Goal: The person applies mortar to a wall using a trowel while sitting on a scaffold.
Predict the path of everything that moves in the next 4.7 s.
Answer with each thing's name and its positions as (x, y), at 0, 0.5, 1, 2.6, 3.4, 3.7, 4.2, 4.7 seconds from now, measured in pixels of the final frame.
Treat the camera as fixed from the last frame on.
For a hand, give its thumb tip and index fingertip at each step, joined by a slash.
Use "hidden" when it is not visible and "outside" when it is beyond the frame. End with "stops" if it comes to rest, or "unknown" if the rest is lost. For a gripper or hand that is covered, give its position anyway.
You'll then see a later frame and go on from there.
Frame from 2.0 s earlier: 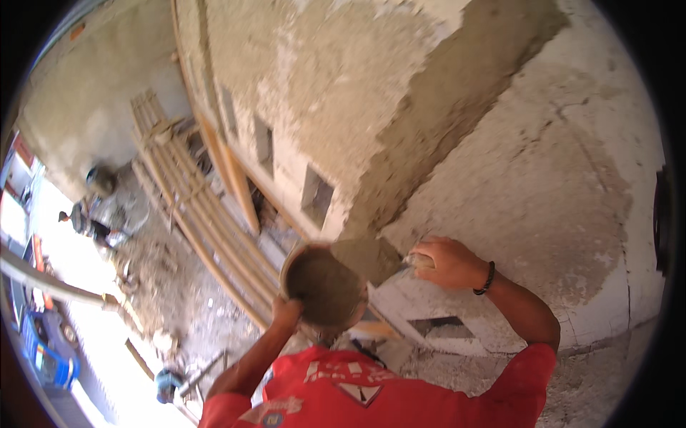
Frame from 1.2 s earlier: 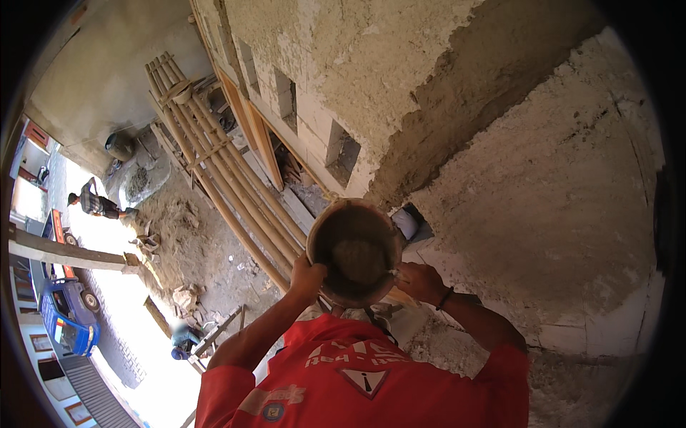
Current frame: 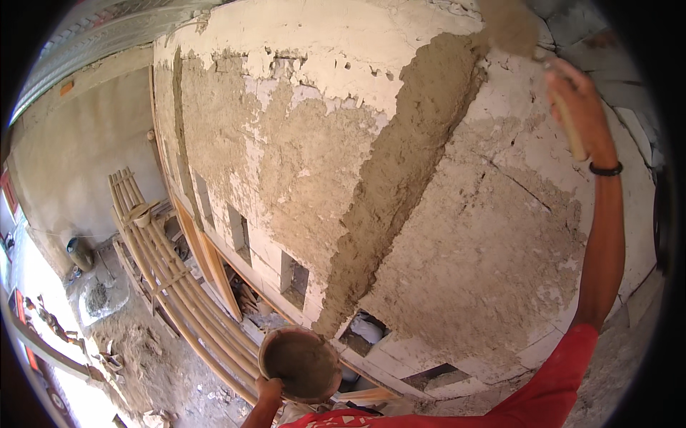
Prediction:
small round mortar bucket: (299, 365) (304, 364) (315, 362) (304, 364) (300, 369) stops
steel trowel with wooden handle: (517, 34) (365, 285) (336, 351) (414, 241) (393, 209) (414, 178) (403, 198) (410, 215)
left hand: (279, 381)/(275, 376) (284, 382)/(282, 375) (292, 380)/(289, 368) (280, 380)/(278, 370) (278, 383)/(275, 371) stops
right hand: (540, 79)/(538, 66) (405, 302)/(403, 289) (361, 355)/(360, 352) (437, 255)/(433, 234) (436, 222)/(437, 208) (464, 197)/(462, 173) (459, 204)/(450, 188) (450, 216)/(448, 198)

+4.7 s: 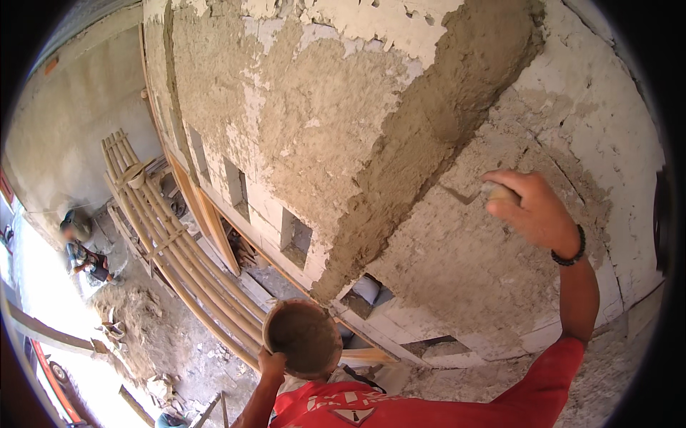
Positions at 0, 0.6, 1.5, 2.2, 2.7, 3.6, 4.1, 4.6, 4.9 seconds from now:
steel trowel with wooden handle: (448, 189) (503, 106) (403, 218) (324, 333) (328, 325) (437, 210) (365, 246) (407, 200) (422, 191)
right hand: (496, 199)/(491, 176) (556, 139)/(554, 108) (436, 249)/(435, 228) (345, 341)/(341, 331) (360, 337)/(359, 323) (463, 237)/(465, 215) (397, 267)/(399, 252) (451, 229)/(452, 208) (468, 226)/(468, 200)

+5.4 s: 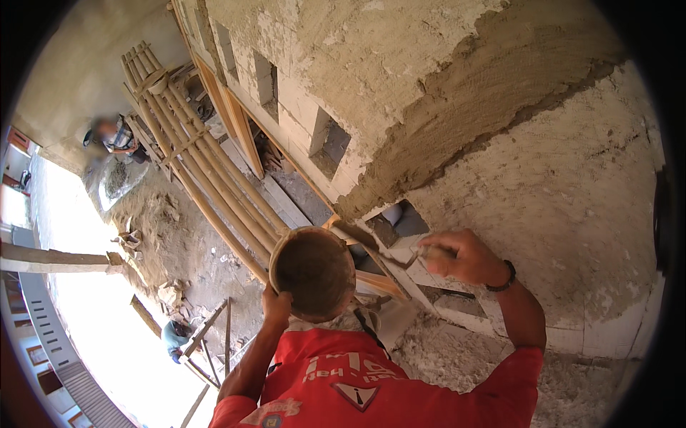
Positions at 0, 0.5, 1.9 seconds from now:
steel trowel with wooden handle: (370, 244) (372, 250) (349, 256)
left hand: (287, 294)/(284, 279) (294, 293)/(290, 275) (289, 283)/(285, 263)
right hand: (435, 259)/(426, 239) (425, 271)/(418, 251) (406, 278)/(400, 253)

